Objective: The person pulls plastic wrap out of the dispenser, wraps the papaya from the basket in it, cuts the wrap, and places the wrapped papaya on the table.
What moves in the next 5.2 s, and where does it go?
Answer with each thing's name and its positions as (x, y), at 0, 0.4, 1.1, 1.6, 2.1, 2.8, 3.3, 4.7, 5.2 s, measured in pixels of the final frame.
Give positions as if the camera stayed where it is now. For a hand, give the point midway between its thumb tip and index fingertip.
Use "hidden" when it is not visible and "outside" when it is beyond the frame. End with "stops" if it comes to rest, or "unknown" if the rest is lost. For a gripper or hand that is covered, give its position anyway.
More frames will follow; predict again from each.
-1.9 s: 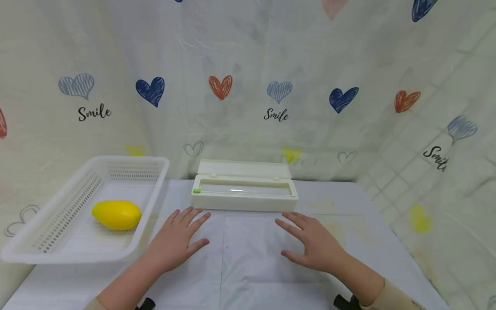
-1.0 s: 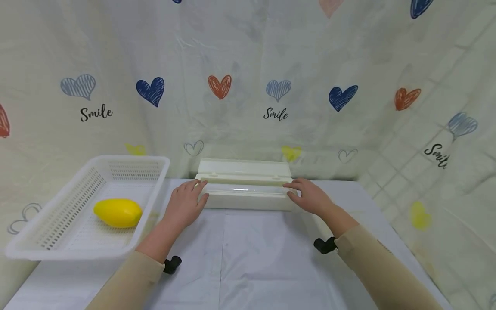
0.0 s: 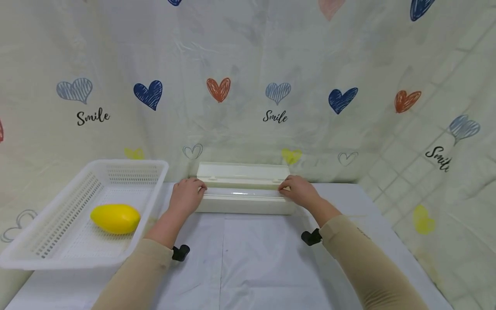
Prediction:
clear plastic wrap sheet: (243, 193) (243, 192) (242, 189) (243, 187) (244, 185) (244, 181) (245, 179) (245, 169) (246, 165)
left hand: (211, 191) (210, 188) (213, 185) (212, 182) (211, 178) (210, 172) (207, 171) (205, 149) (204, 142)
right hand: (286, 194) (286, 192) (284, 188) (287, 185) (289, 179) (293, 173) (295, 169) (304, 154) (308, 147)

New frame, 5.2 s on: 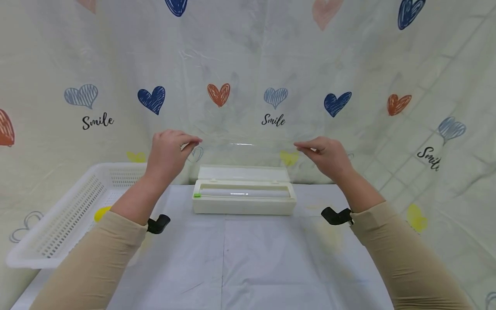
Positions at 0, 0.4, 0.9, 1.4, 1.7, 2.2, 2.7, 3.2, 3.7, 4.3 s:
clear plastic wrap sheet: (246, 165) (247, 164) (248, 173) (249, 191) (249, 212) (246, 232) (245, 241) (245, 242) stops
left hand: (205, 143) (205, 141) (202, 158) (201, 195) (201, 230) (199, 261) (202, 276) (204, 279) stops
right hand: (305, 148) (307, 146) (313, 162) (317, 192) (316, 225) (309, 264) (303, 278) (298, 282) (294, 278) (294, 275)

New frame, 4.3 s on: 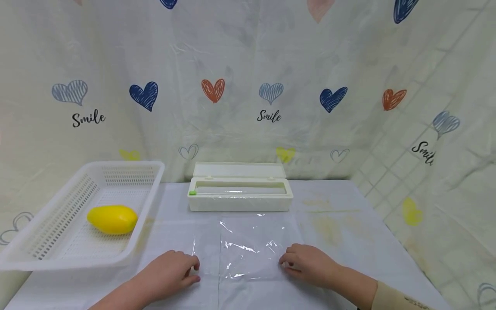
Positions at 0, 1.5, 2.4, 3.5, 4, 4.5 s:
yellow papaya: (113, 220) (113, 220) (115, 219) (117, 214) (117, 208) (117, 197)
left hand: (203, 279) (143, 206) (125, 216) (131, 211) (131, 203) (132, 193)
right hand: (291, 271) (294, 200) (293, 194) stops

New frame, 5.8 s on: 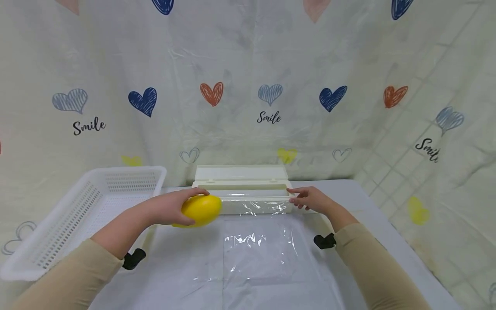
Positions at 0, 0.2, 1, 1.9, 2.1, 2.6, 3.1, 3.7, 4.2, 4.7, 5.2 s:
yellow papaya: (197, 211) (209, 214) (240, 230) (241, 230) (242, 231) (242, 232) stops
left hand: (208, 210) (221, 214) (249, 230) (250, 229) (251, 229) (249, 230) (236, 238) (212, 273) (203, 280) (204, 275) (204, 254)
right hand: (295, 196) (295, 196) (295, 197) (294, 196) (295, 196) (298, 196) (295, 224) (293, 271) (293, 275) (293, 273) (294, 260)

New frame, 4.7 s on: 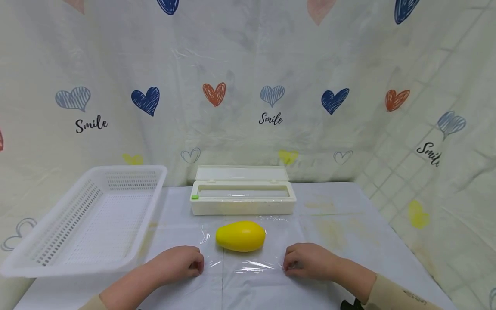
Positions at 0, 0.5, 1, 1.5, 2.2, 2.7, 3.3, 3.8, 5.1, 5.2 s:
yellow papaya: (241, 236) (241, 236) (242, 227) (241, 219) stops
clear plastic wrap sheet: (244, 245) (244, 236) (244, 226) (243, 218) stops
left hand: (204, 275) (204, 254) (209, 232) (209, 221) (212, 221) (213, 221) (214, 222) (211, 221) (240, 225) (240, 226)
right hand: (293, 275) (294, 261) (294, 233) (289, 215) (284, 214) (283, 218) (273, 214) (255, 224) stops

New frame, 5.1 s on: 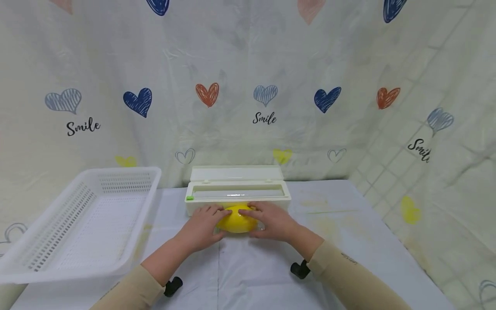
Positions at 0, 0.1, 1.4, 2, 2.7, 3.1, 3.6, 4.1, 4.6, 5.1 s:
yellow papaya: (237, 219) (237, 219) (238, 218) (240, 215) (239, 212) (237, 210) (237, 208) (237, 204) (238, 200) (238, 194)
clear plastic wrap sheet: (237, 217) (237, 217) (239, 214) (240, 212) (239, 209) (238, 208) (238, 206) (238, 202) (239, 199) (238, 192)
left hand: (235, 225) (235, 225) (239, 222) (240, 218) (240, 213) (239, 211) (238, 207) (234, 206) (235, 204) (233, 199)
right hand: (251, 226) (251, 226) (252, 216) (253, 210) (253, 208) (250, 214) (250, 210) (252, 205) (254, 202) (254, 196)

